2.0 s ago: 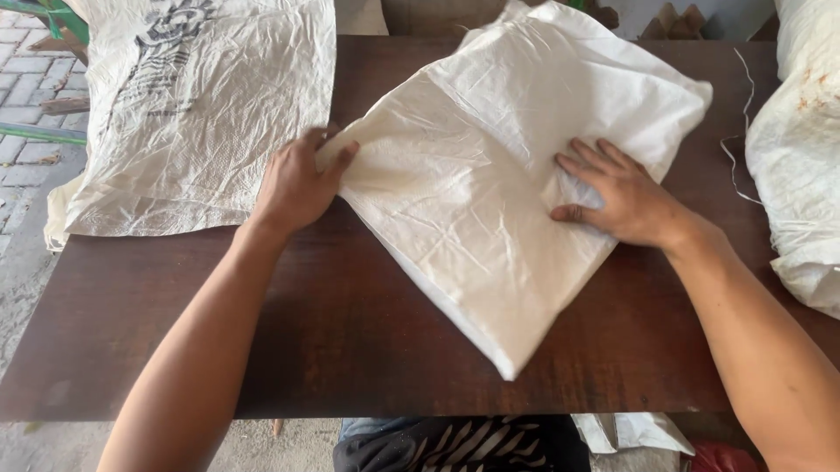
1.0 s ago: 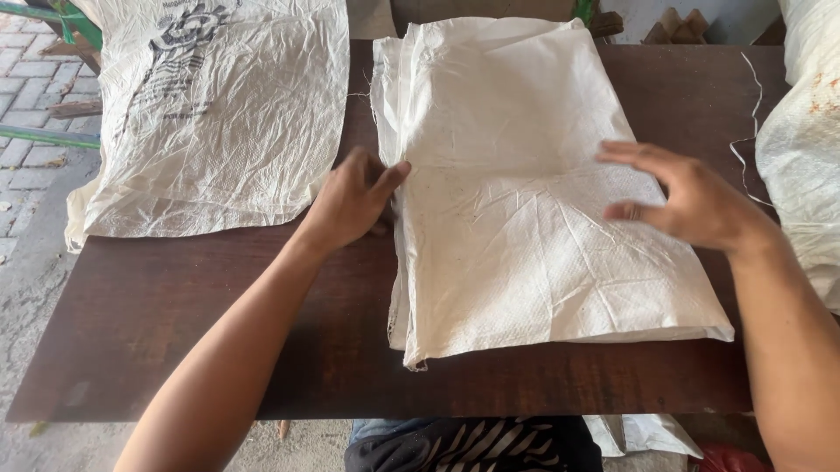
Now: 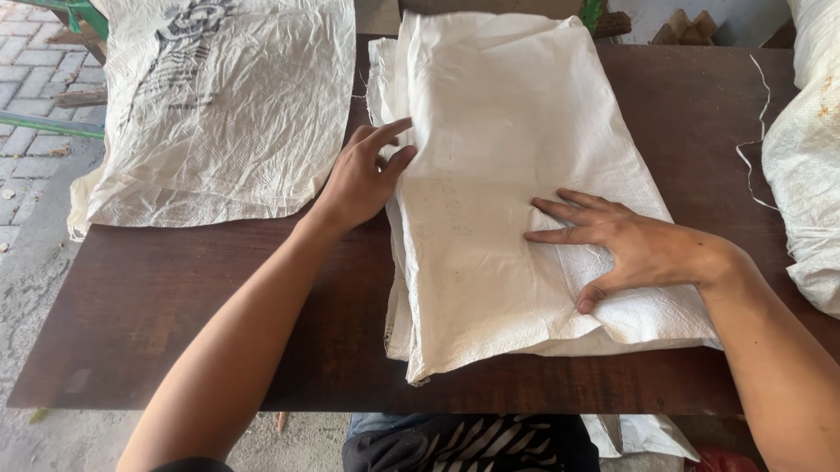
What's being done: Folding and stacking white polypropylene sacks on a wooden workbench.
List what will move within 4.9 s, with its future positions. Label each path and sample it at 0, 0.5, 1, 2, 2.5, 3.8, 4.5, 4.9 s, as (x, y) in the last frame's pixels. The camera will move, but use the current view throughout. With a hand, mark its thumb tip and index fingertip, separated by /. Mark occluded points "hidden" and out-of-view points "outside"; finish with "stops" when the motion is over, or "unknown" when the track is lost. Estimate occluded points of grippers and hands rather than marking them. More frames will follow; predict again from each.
plain white woven sack: (517, 181) (518, 182) (517, 182) (517, 186) (520, 188) (513, 190) (504, 236) (503, 246)
left hand: (413, 148)/(409, 123) (417, 155)/(396, 153) (421, 169)/(393, 157) (405, 142)/(407, 120) (412, 179)/(357, 165) (402, 180)/(392, 157) (350, 163)/(353, 148) (321, 159)/(336, 151)
right hand: (584, 325)/(525, 238) (588, 323)/(526, 238) (584, 322)/(524, 237) (575, 329)/(516, 239) (591, 235)/(563, 197) (621, 177)/(614, 158) (635, 156)/(627, 151) (657, 140)/(638, 128)

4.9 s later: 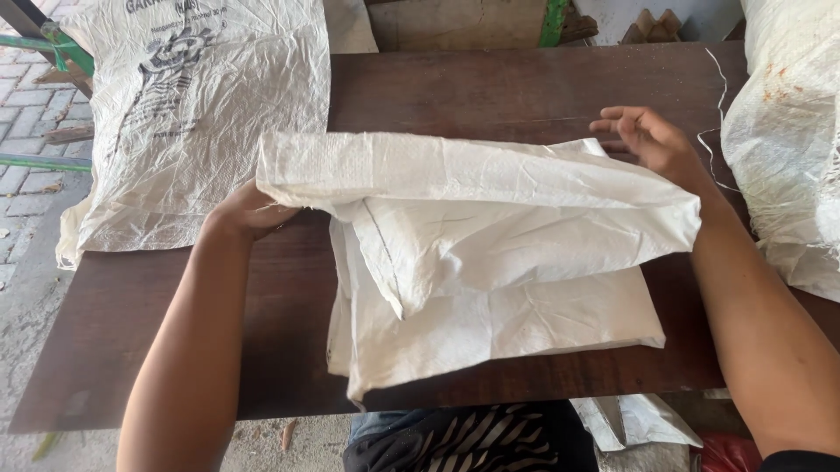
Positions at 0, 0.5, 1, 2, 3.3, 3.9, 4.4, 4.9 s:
plain white woven sack: (486, 243) (500, 276) (517, 276) (497, 221) (481, 198) (487, 144) (498, 140) (502, 134)
left hand: (304, 171)/(319, 163) (401, 215)/(400, 218) (499, 371)/(525, 285) (492, 333)/(532, 285) (503, 328)/(532, 295) (438, 265)/(441, 217) (429, 253)/(425, 179) (417, 216)/(407, 194)
right hand: (621, 130)/(604, 120) (578, 228)/(583, 142) (599, 176)/(603, 139) (610, 137)/(604, 132) (496, 209)/(493, 173) (515, 246)/(502, 172) (514, 214)/(505, 178) (506, 223)/(512, 205)

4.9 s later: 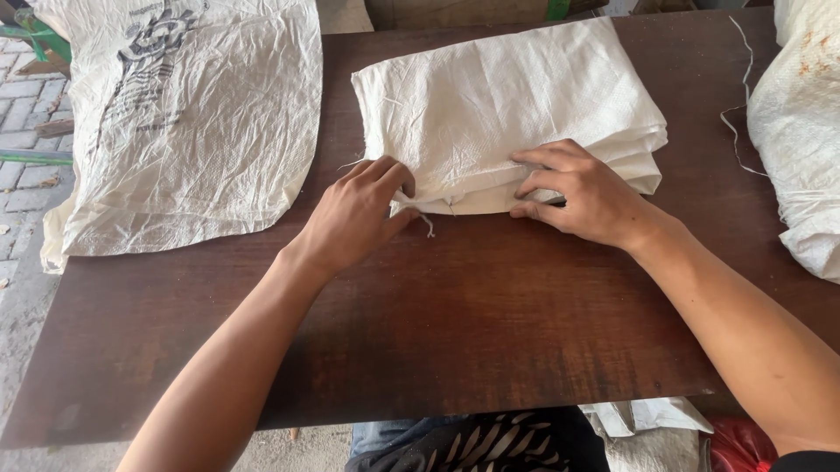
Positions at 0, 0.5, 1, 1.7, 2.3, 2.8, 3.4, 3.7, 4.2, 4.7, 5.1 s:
plain white woven sack: (509, 121) (511, 115) (516, 138) (531, 140) (526, 147) stops
left hand: (418, 215)/(406, 191) (410, 203)/(412, 171) (417, 178)/(364, 120) (420, 210)/(378, 131) (409, 191)/(375, 151) (411, 196)/(388, 172) (433, 220)/(399, 147) (426, 219)/(469, 170) (406, 201)/(435, 172) (434, 226)/(429, 179) (436, 236)/(431, 181)
right hand: (515, 218)/(521, 199) (511, 189)/(509, 174) (528, 179)/(531, 169) (530, 181)/(535, 178) (514, 209)/(521, 191) (520, 197)/(532, 187) (514, 204)/(520, 185) (510, 205)/(517, 189) (499, 216)/(513, 188) (494, 228)/(509, 191) (498, 217)/(512, 195)

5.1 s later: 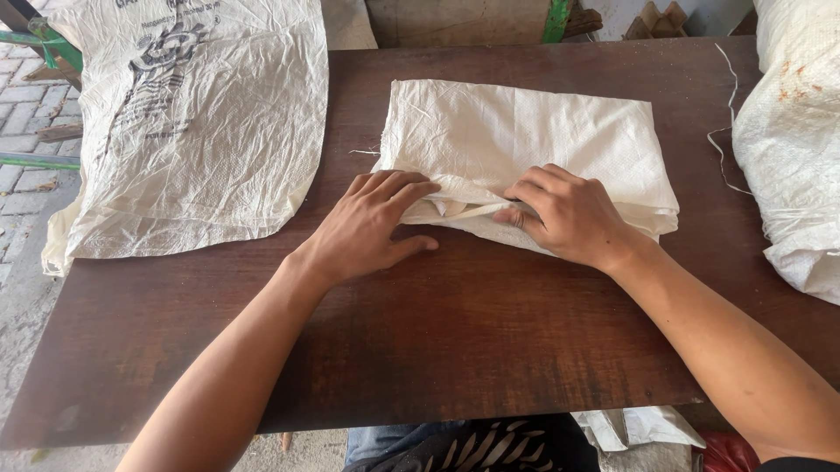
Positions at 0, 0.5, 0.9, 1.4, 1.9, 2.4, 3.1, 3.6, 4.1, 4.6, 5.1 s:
plain white woven sack: (526, 155) (527, 154) (530, 159) (520, 164) (642, 69) (524, 134) (492, 135) (470, 128) (468, 139) (481, 142) (490, 142)
left hand: (437, 238)/(434, 185) (410, 215)/(420, 189) (419, 230)/(428, 181) (401, 228)/(413, 193) (412, 214)/(406, 151) (444, 262)/(454, 173) (441, 238)/(424, 174) (390, 182)/(416, 148) (347, 209)/(379, 154) (375, 211)/(404, 159) (349, 196)/(357, 173)
right hand: (497, 221)/(511, 201) (512, 209)/(505, 200) (513, 217)/(514, 196) (615, 160)/(646, 137) (685, 99)/(737, 70) (497, 250)/(492, 224) (550, 179)/(564, 151) (521, 224)/(534, 144) (528, 218)/(512, 205) (561, 228)/(532, 218) (515, 279)/(525, 224)

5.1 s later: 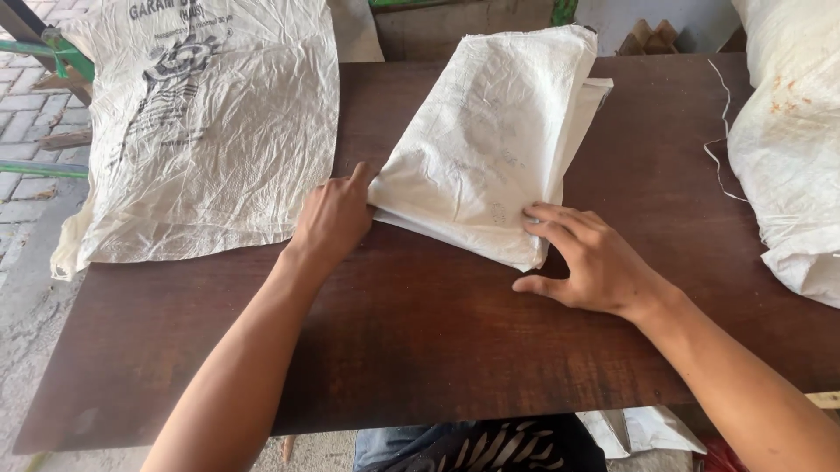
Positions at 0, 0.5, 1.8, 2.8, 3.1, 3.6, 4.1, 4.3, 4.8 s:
plain white woven sack: (492, 148) (490, 140) (489, 124) (486, 118) (486, 126) (484, 164) (465, 155) (468, 156) (482, 158)
left hand: (353, 201)/(361, 178) (365, 196)/(375, 164) (399, 227)/(409, 191) (403, 204)/(406, 179) (416, 226)/(422, 190) (409, 216)/(411, 166) (367, 180)/(371, 175) (372, 184)/(378, 176) (412, 193)/(374, 216)
right hand: (517, 282)/(526, 228) (538, 234)/(540, 226) (548, 210)/(546, 211) (521, 231)/(521, 193) (521, 221)/(517, 199) (560, 256)/(567, 241) (528, 283)/(563, 142) (513, 229)/(541, 151) (551, 181)/(549, 191)

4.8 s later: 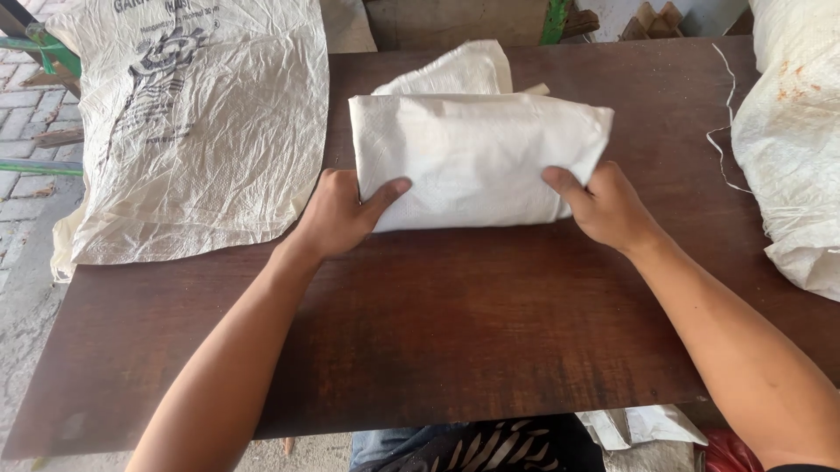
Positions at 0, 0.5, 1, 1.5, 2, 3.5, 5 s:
left hand: (405, 192)/(367, 215) (391, 176)/(378, 220) (392, 178)/(372, 212) (394, 181)/(378, 206) (398, 183)/(374, 201) (393, 194)/(365, 165) (428, 233)/(440, 167)
right hand: (546, 178)/(545, 187) (538, 172)/(546, 187) (532, 158)/(562, 195) (532, 156)/(562, 191) (532, 154)/(560, 187) (535, 164)/(571, 164) (509, 223)/(482, 191)

